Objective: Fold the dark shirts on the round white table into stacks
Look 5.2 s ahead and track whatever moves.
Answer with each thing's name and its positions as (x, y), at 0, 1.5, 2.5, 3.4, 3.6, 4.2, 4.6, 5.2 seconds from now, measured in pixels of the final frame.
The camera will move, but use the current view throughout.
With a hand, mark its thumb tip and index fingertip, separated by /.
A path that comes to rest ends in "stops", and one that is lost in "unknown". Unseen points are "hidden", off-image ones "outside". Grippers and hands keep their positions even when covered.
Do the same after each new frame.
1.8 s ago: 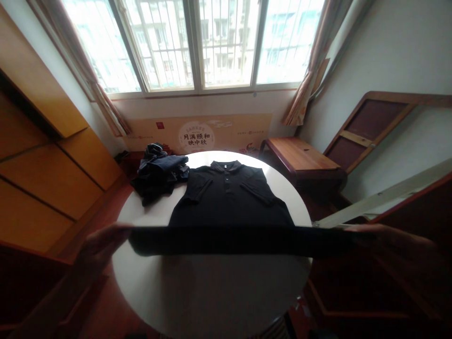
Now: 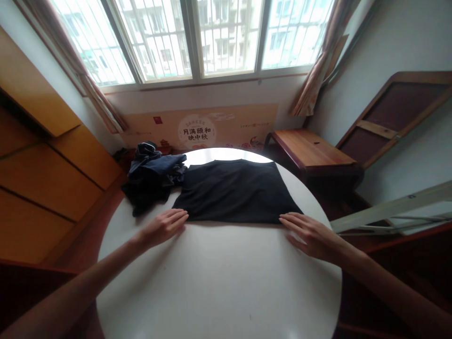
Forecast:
black polo shirt: (234, 193) (244, 236) (242, 243) (244, 241) (243, 241) (240, 246) (244, 248) (244, 246)
right hand: (287, 231)/(277, 220) (278, 187)/(281, 191) (167, 199)/(169, 191) outside/(197, 280) outside/(196, 282) (287, 202)/(293, 205) (279, 223)/(278, 211) (271, 261)/(267, 230)

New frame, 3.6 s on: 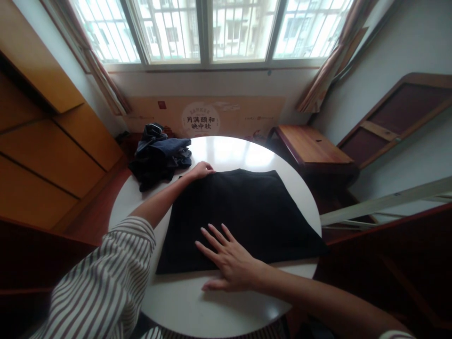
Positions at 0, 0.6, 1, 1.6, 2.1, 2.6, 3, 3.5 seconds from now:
left hand: (215, 173)/(213, 174) (248, 172)/(244, 173) (260, 171)/(259, 170) (276, 171)/(272, 170) (266, 182)/(269, 174) (198, 260)/(207, 231) (166, 271)/(186, 263) (215, 191)/(217, 191)
right hand: (205, 295)/(196, 245) (282, 188)/(287, 192) (272, 205)/(273, 195) (261, 234)/(260, 210) (271, 247)/(276, 221) (290, 261)/(295, 231) (282, 261)/(274, 241) (241, 263)/(231, 253)

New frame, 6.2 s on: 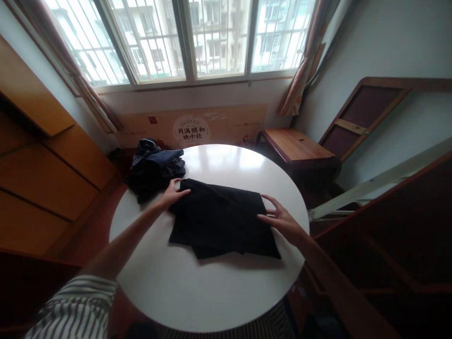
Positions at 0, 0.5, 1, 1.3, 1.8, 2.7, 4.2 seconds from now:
black polo shirt: (222, 219) (222, 218) (213, 209) (213, 209) (212, 212) (218, 216) (220, 217)
right hand: (258, 215)/(260, 195) (253, 227)/(256, 200) (240, 228)/(250, 205) (239, 232)/(246, 205) (249, 194)/(249, 193) (247, 217)/(246, 208) (232, 174)/(231, 175)

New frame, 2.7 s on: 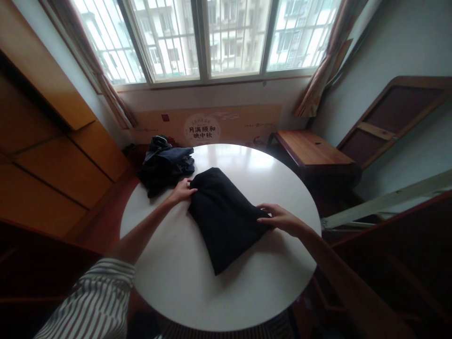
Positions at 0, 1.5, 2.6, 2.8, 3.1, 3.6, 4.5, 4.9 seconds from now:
left hand: (200, 189)/(194, 181) (212, 174)/(210, 178) (214, 178)/(211, 177) (212, 175)/(210, 178) (212, 175)/(210, 177) (212, 173)/(210, 177) (227, 188)/(228, 178) (244, 187)/(247, 180)
right hand: (255, 221)/(254, 211) (241, 175)/(239, 177) (237, 177)/(242, 172) (241, 175)/(241, 171) (204, 206)/(215, 205) (197, 221)/(201, 223) (200, 273)/(195, 237) (227, 215)/(228, 206)

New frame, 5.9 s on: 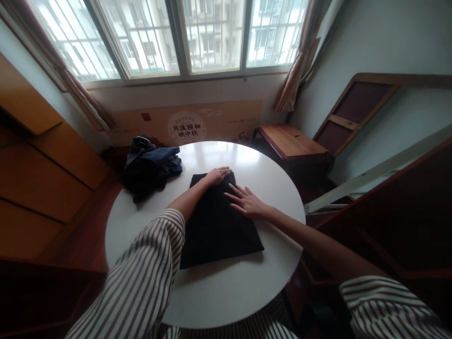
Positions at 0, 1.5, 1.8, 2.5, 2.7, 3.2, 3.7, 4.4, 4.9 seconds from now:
black polo shirt: (218, 220) (217, 217) (219, 218) (212, 124) (209, 174) (212, 201) (216, 200) stops
left hand: (229, 174)/(232, 171) (194, 182)/(192, 183) (208, 179)/(203, 180) (190, 132)/(190, 123) (192, 194)/(202, 189) (190, 210)/(191, 212) (193, 195)/(192, 202) (193, 179)/(191, 182) (198, 185)/(192, 186)
right hand: (231, 208)/(224, 195) (227, 172)/(234, 167) (223, 175)/(227, 174) unknown

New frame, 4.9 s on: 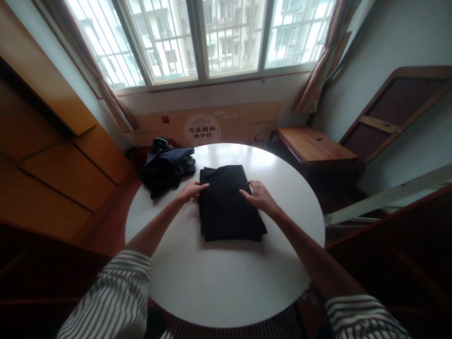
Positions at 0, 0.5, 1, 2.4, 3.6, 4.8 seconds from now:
black polo shirt: (228, 202) (229, 203) (229, 202) (232, 220) stops
left hand: (211, 186)/(204, 187) (215, 188)/(212, 187) (213, 171)/(206, 169) (206, 202)/(197, 212) (218, 218)/(223, 204) (229, 259)/(244, 240)
right hand: (239, 191)/(243, 189) (236, 183)/(241, 186) (234, 171)/(238, 167) (244, 191)/(255, 200) (226, 217)/(222, 203) (246, 194)/(248, 188)

